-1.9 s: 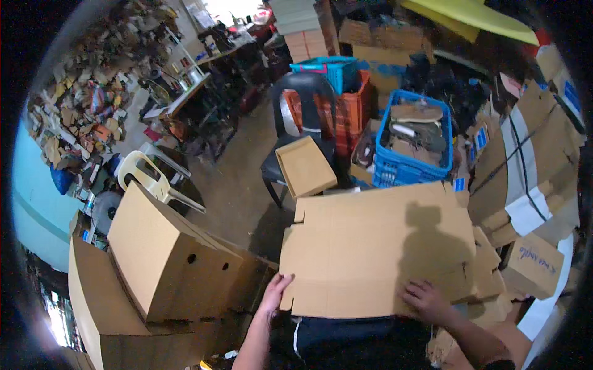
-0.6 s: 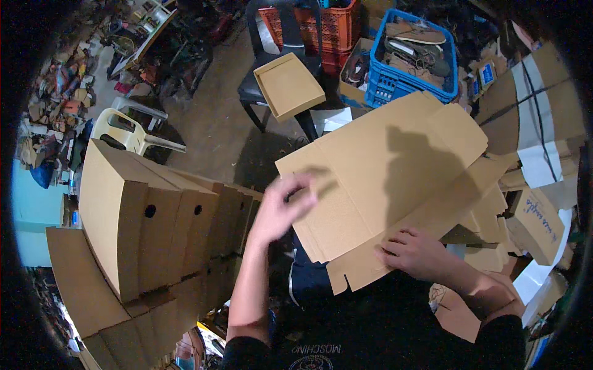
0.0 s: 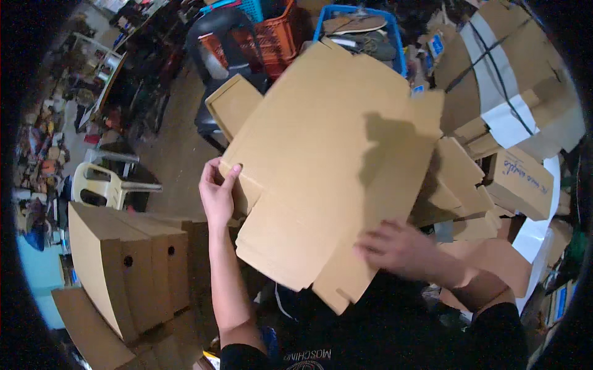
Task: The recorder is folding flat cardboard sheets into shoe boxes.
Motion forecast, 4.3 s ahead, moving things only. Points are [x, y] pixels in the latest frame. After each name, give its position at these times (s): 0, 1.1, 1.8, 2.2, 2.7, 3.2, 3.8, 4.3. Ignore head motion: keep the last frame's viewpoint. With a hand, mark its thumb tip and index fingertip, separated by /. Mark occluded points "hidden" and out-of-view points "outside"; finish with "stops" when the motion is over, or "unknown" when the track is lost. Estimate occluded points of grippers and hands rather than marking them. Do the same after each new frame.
brown cardboard shoe box blank: [326, 166] [322, 182] [323, 189] [325, 185] [323, 177] [324, 175] [321, 176] [313, 172]
left hand: [238, 165]/[230, 161] [253, 238]/[257, 214] [261, 247]/[257, 236] [291, 253]/[292, 243] [295, 261]/[301, 252] [287, 267]/[304, 257] [271, 253]/[275, 245] [290, 211]/[277, 208]
right hand: [375, 260]/[365, 250] [425, 208]/[407, 197] [422, 183]/[422, 175] [395, 200]/[395, 192] [375, 209]/[382, 202] [378, 204]/[383, 195] [373, 201]/[375, 195] [359, 215]/[361, 207]

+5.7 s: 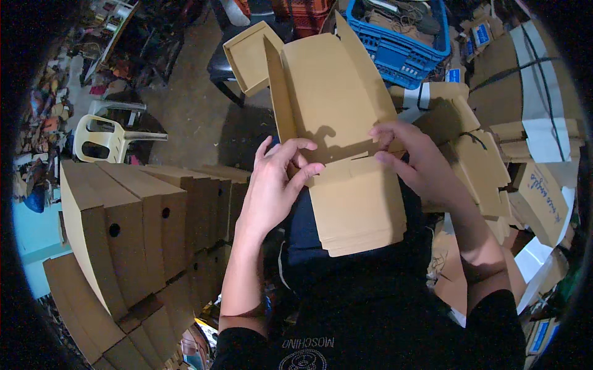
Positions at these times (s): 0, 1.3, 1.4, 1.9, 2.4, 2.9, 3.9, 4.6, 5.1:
brown cardboard shoe box blank: [338, 129] [343, 132] [343, 132] [342, 131] [342, 131] [342, 130] [340, 127] [331, 108] [316, 91]
left hand: [318, 167]/[312, 150] [307, 186]/[310, 177] [307, 186]/[309, 178] [308, 191]/[307, 187] [316, 190]/[300, 184] [305, 183]/[303, 181] [320, 224]/[307, 171] [378, 201]/[378, 189] [411, 213]/[416, 199]
right hand: [381, 154]/[380, 139] [399, 176]/[382, 159] [399, 176]/[382, 160] [398, 182]/[390, 171] [396, 168]/[410, 166] [390, 171]/[392, 170] [401, 215]/[398, 194] [392, 189]/[405, 161] [427, 176]/[418, 165]

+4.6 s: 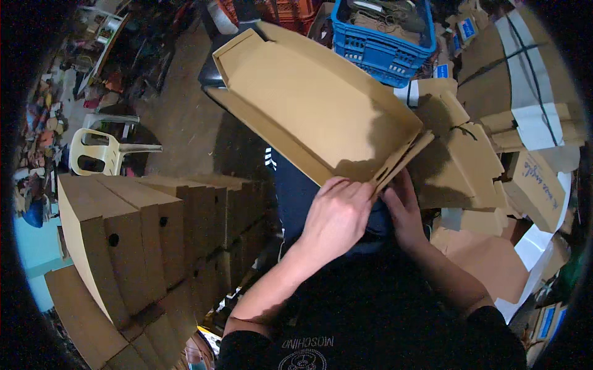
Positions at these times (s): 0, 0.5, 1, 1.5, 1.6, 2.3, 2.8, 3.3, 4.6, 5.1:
brown cardboard shoe box blank: [320, 111] [305, 95] [309, 44] [260, 247] [268, 244] [274, 263] [275, 275] [277, 276] [278, 272] [269, 277]
left hand: [371, 199]/[371, 188] [406, 209]/[409, 196] [400, 253]/[414, 229] [261, 148]/[279, 138] [287, 134]/[314, 133] [316, 146]/[327, 149] [321, 160]/[339, 157] [317, 158]/[331, 159] [324, 150]/[342, 159] [322, 157]/[329, 163]
right hand: [385, 187]/[396, 159] [419, 172]/[410, 161] [411, 143]/[409, 128] [357, 170]/[345, 158] [361, 167]/[350, 156] [346, 152]/[328, 161] [364, 156]/[343, 165] [353, 161]/[339, 173] [354, 176]/[358, 136] [360, 168]/[345, 164]

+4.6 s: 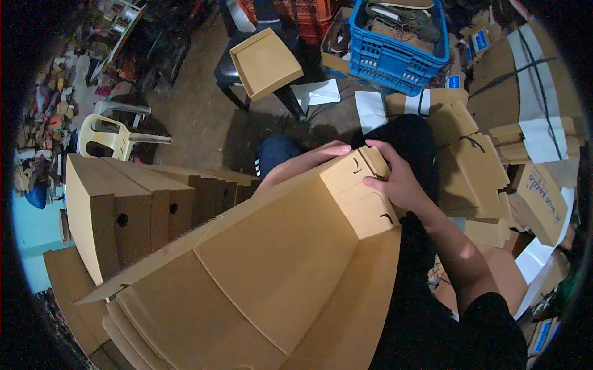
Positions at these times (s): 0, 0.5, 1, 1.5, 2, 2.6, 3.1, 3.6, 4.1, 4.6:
brown cardboard shoe box blank: [283, 268] [274, 273] [279, 277] [279, 278] [280, 277] [280, 280] [280, 281] [284, 281] stops
left hand: [337, 151]/[353, 161] [334, 158]/[340, 165] [336, 163]/[340, 165] [334, 158]/[336, 160] [336, 159]/[339, 162] [333, 163]/[335, 162] [335, 164]/[338, 165] [338, 167]/[341, 167] [340, 167]/[347, 162] [343, 168]/[353, 165]
right hand: [364, 179]/[370, 140] [370, 171]/[355, 166] [355, 177]/[351, 169] [348, 174]/[339, 168] [343, 182]/[336, 168] [344, 179]/[338, 175] [344, 174]/[343, 174] [347, 178]/[350, 178] [345, 182]/[348, 179] [343, 182]/[347, 178]

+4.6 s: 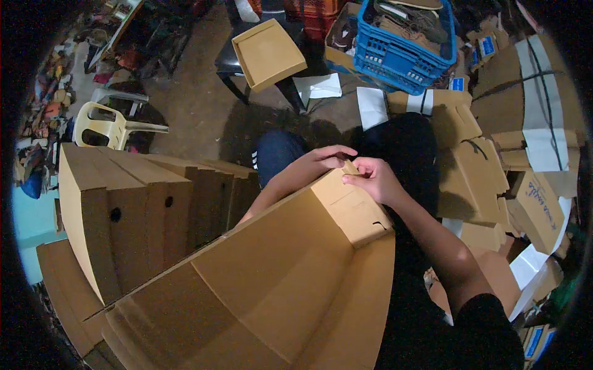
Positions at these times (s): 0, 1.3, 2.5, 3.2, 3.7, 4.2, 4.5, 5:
left hand: [343, 165]/[353, 161] [337, 163]/[345, 168] [337, 163]/[348, 168] [336, 164]/[346, 170] [338, 176]/[346, 186] [340, 179]/[347, 183] [343, 175]/[350, 179] [342, 171]/[348, 169]
right hand: [342, 178]/[347, 174] [373, 204]/[372, 196] [380, 219]/[375, 195] [376, 223]/[375, 198] [377, 216]/[366, 183] [375, 218]/[371, 184] [377, 216]/[372, 187] [375, 220]/[373, 190]

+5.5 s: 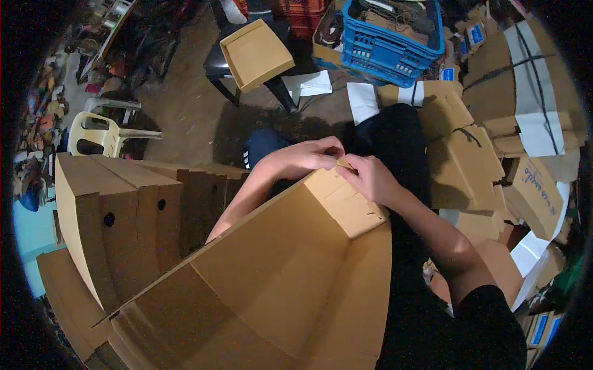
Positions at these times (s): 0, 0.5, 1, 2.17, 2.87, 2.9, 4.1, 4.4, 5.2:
right hand: [339, 171]/[343, 167] [344, 169]/[353, 171] [342, 171]/[346, 172] [337, 173]/[341, 171] [379, 215]/[369, 196] [379, 215]/[369, 197] [372, 207]/[374, 200] [352, 181]/[360, 184] [358, 194]/[373, 193]

